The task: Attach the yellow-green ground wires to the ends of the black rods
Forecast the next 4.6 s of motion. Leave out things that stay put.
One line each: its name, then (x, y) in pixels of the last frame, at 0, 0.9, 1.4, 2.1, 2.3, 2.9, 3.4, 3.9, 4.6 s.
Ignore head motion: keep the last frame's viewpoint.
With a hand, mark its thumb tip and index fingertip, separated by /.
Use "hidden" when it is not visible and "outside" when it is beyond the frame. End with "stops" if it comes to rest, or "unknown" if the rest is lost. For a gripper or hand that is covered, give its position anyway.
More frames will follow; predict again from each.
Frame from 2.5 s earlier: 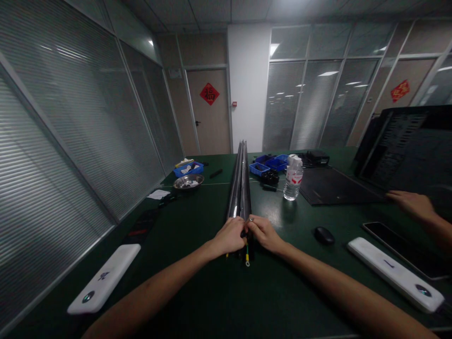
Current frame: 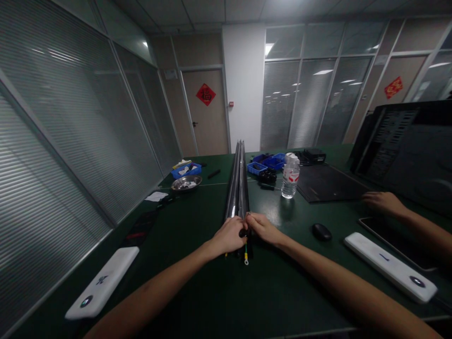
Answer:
right hand: (247, 219)/(247, 231) (247, 230)/(247, 231) (244, 230)/(246, 230) (244, 228)/(247, 229) (245, 225)/(248, 229) (244, 228)/(247, 229) (245, 226)/(243, 226) stops

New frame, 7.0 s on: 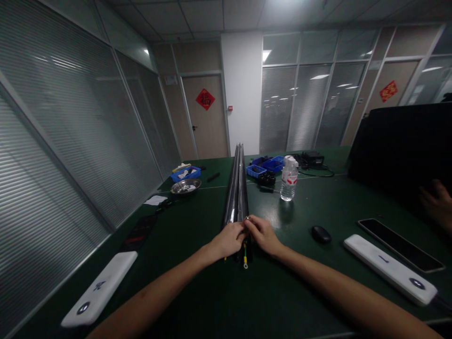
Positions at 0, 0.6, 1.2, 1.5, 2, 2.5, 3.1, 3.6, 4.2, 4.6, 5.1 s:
right hand: (246, 223)/(248, 231) (247, 222)/(249, 231) (246, 224)/(249, 232) (247, 225)/(249, 232) (247, 224)/(249, 232) (248, 224)/(248, 232) (247, 226)/(249, 233) (247, 222)/(248, 231) (248, 223)/(248, 231) (248, 224)/(248, 231) (257, 212)/(264, 225)

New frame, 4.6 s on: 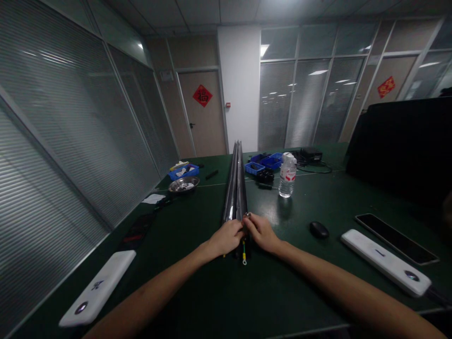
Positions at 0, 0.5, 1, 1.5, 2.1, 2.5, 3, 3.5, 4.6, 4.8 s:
right hand: (246, 221)/(246, 228) (255, 209)/(262, 221) (253, 212)/(253, 221) (246, 225)/(242, 225) (247, 220)/(242, 225) stops

